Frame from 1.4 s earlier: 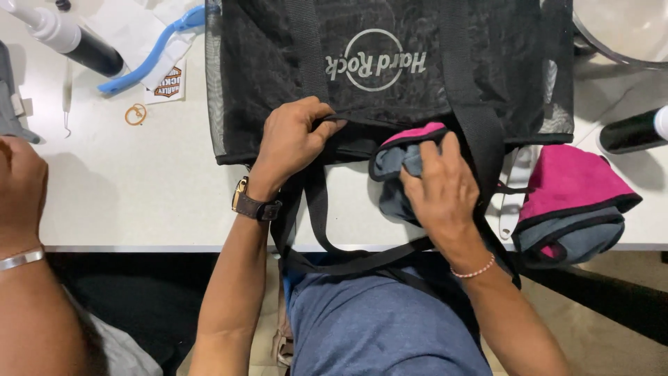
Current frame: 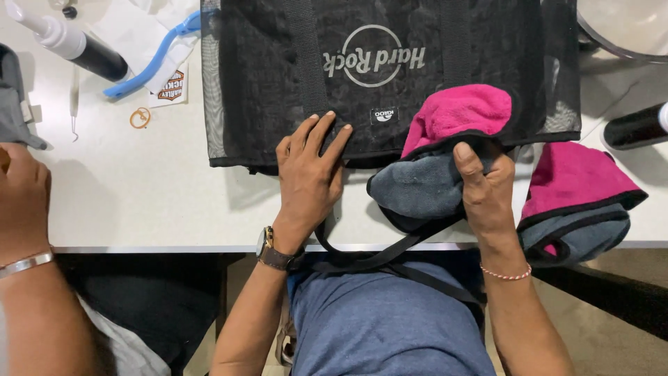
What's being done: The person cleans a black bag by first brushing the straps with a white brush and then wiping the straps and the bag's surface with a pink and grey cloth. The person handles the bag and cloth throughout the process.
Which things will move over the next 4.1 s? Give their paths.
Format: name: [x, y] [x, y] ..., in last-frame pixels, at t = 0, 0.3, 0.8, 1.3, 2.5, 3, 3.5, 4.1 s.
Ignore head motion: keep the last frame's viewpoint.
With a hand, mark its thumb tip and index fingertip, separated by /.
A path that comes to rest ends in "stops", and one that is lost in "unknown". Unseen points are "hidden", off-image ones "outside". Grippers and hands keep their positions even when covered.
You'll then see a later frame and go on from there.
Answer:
pink and grey cloth: [438, 159] [437, 160] [434, 162] [433, 164] [429, 166] [438, 165] [343, 59] [345, 45]
left hand: [338, 162]/[350, 128] [342, 163]/[350, 127] [343, 161]/[351, 126] [341, 164]/[349, 127] [347, 162]/[349, 127] [342, 171]/[342, 142] [264, 121]/[228, 88] [257, 131]/[223, 104]
right hand: [459, 146]/[463, 177] [454, 153]/[458, 176] [449, 158]/[452, 172] [446, 151]/[448, 172] [439, 160]/[444, 179] [452, 147]/[453, 161] [336, 15]/outside [313, 72]/[323, 38]

